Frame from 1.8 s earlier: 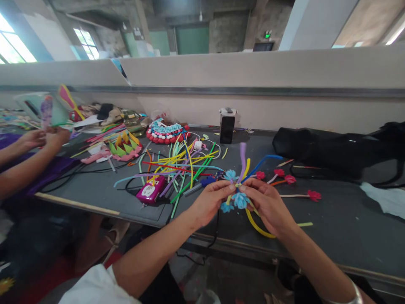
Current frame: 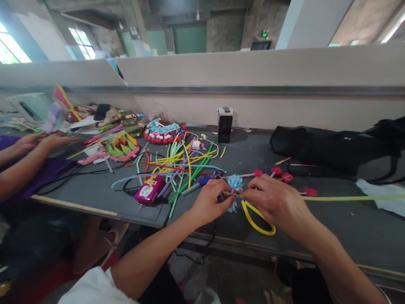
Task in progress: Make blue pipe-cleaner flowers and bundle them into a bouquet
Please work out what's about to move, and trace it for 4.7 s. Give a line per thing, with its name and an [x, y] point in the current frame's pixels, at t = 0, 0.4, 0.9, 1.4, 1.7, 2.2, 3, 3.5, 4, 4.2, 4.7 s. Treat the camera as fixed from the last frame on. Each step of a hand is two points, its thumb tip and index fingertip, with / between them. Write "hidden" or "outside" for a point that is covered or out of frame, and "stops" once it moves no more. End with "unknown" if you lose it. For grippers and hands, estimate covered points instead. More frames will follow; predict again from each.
bunch of blue pipe-cleaner flowers: [235, 190] [235, 192] [234, 193] [235, 193] [234, 193] [234, 194] [232, 195] [231, 194] [229, 193] [229, 194] [227, 190]
light green pipe cleaner: [323, 198] [309, 196] [301, 195] [300, 196] [303, 197] [298, 198] [294, 197] [291, 198] [289, 199] [287, 199] [292, 202]
left hand: [234, 197]/[233, 196] [233, 200]/[234, 200] [235, 201]/[234, 200] [235, 201]/[235, 201] [236, 201]/[235, 200] [238, 202]/[236, 201] [234, 202]/[233, 201] [230, 202]/[228, 204] [232, 202]/[230, 202] [230, 203]/[229, 203] [233, 194]/[231, 195]
right hand: [250, 194]/[248, 200] [247, 198]/[244, 201] [244, 199]/[242, 203] [245, 197]/[244, 202] [248, 199]/[247, 205] [244, 198]/[243, 203] [240, 197]/[243, 201] [238, 196]/[239, 201] [236, 195]/[238, 200] [234, 196]/[236, 201] [233, 195]/[230, 194]

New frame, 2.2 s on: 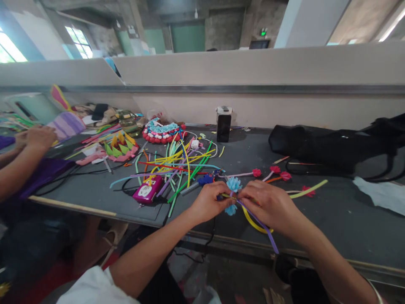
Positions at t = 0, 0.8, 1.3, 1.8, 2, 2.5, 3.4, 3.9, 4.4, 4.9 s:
bunch of blue pipe-cleaner flowers: [233, 193] [231, 194] [229, 193] [228, 192] [227, 193] [225, 189] [222, 186] [222, 184] [226, 187] [226, 188]
light green pipe cleaner: [296, 196] [292, 196] [289, 196] [287, 197] [284, 197] [289, 201] [284, 213] [287, 223] stops
left hand: [236, 201]/[234, 200] [233, 201]/[231, 200] [228, 201]/[227, 203] [230, 201]/[229, 201] [229, 202]/[227, 202] [231, 193]/[229, 194] [225, 185]/[224, 184] [224, 183]/[222, 183] [228, 187]/[227, 189] [227, 191]/[225, 191]
right hand: [243, 197]/[242, 202] [238, 195]/[241, 200] [236, 195]/[238, 200] [235, 194]/[237, 198] [233, 195]/[235, 200] [232, 194]/[229, 193] [236, 195]/[225, 190] [231, 192]/[230, 188] [232, 189]/[231, 191] [233, 190]/[230, 193]

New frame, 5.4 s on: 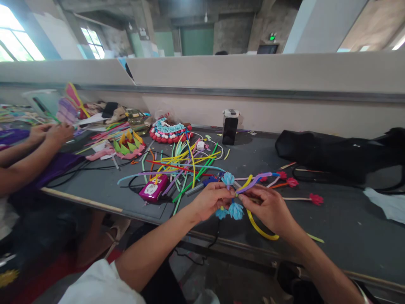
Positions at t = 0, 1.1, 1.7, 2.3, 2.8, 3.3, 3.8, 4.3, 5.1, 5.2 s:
bunch of blue pipe-cleaner flowers: [234, 193] [235, 187] [230, 187] [229, 187] [227, 187] [226, 187] [229, 192] [233, 198] [234, 205] [234, 205]
light green pipe cleaner: [310, 236] [303, 235] [300, 237] hidden hidden hidden hidden hidden [264, 223] [264, 226]
left hand: [237, 195]/[234, 196] [228, 190]/[228, 175] [230, 188]/[225, 199] [232, 186]/[230, 194] [232, 190]/[226, 197] [226, 193]/[222, 199] [227, 198]/[223, 203] [228, 202]/[223, 208] [230, 209]/[225, 212] [230, 211]/[225, 213]
right hand: [242, 196]/[238, 199] [238, 186]/[238, 188] [234, 187]/[235, 192] [235, 187]/[234, 192] [233, 188]/[232, 192] [239, 190]/[233, 187] [239, 193]/[233, 194] [241, 195]/[239, 199] [241, 204]/[240, 207] [242, 206]/[241, 208]

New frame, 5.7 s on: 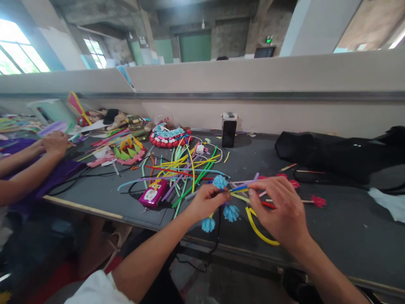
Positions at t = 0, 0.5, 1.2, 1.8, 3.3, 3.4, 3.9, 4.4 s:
light green pipe cleaner: [241, 198] [233, 190] [264, 245] [259, 240] [250, 246] [248, 244] [247, 246] [259, 243]
left hand: [230, 195]/[229, 202] [233, 195]/[230, 197] [229, 194]/[228, 200] [230, 194]/[227, 196] [220, 187]/[222, 184] [225, 194]/[229, 184] [231, 196]/[232, 200] [230, 194]/[229, 200]
right hand: [250, 193]/[248, 192] [237, 191]/[233, 193] [235, 196]/[232, 198] [234, 195]/[231, 192] [237, 195]/[238, 196] [238, 195]/[240, 198] [235, 198]/[238, 202] [236, 200]/[238, 209]

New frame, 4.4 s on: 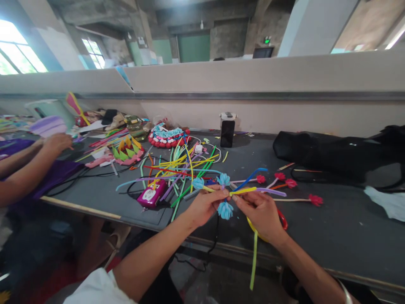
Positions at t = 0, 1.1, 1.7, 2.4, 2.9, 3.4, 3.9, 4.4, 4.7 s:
bunch of blue pipe-cleaner flowers: [228, 194] [235, 191] [231, 197] [232, 198] [236, 202] [232, 201] [234, 208] [234, 220] [231, 211]
light green pipe cleaner: [256, 241] [252, 243] [254, 241] [258, 240] [259, 239] [273, 250] [274, 245] [281, 251] [290, 252]
left hand: [228, 193]/[227, 199] [225, 197]/[225, 193] [232, 195]/[231, 199] [232, 198]/[231, 200] [236, 205]/[236, 209] [233, 197]/[233, 199] [235, 209]/[236, 217] [238, 220]/[237, 225] [238, 210]/[232, 212]
right hand: [234, 199]/[235, 208] [242, 189]/[250, 199] [235, 195]/[237, 202] [240, 198]/[238, 203] [243, 199]/[243, 206] [238, 203]/[235, 210] [241, 207]/[237, 203] [241, 213]/[241, 213] [241, 210]/[242, 217]

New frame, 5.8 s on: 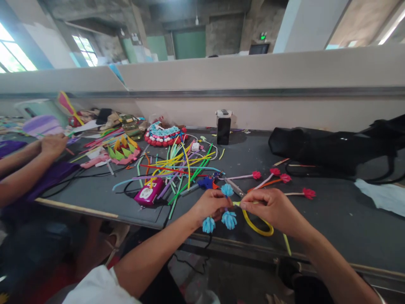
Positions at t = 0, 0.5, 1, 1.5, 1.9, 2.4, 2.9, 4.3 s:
bunch of blue pipe-cleaner flowers: [229, 205] [227, 202] [231, 218] [224, 195] [225, 197] [232, 218] [227, 201] [225, 195]
light green pipe cleaner: [285, 239] [277, 234] [237, 211] [231, 200] [232, 200] [240, 208] [263, 207] [233, 198]
left hand: [236, 204]/[233, 208] [229, 202]/[231, 204] [237, 218]/[237, 223] [227, 192]/[225, 198] [226, 193]/[226, 196] [239, 220]/[239, 225] [233, 198]/[231, 204] [226, 190]/[227, 196]
right hand: [242, 206]/[243, 213] [236, 205]/[236, 206] [237, 207]/[238, 208] [237, 207]/[234, 211] [234, 204]/[233, 208] [240, 205]/[241, 207] [243, 209]/[239, 213] [238, 205]/[236, 210]

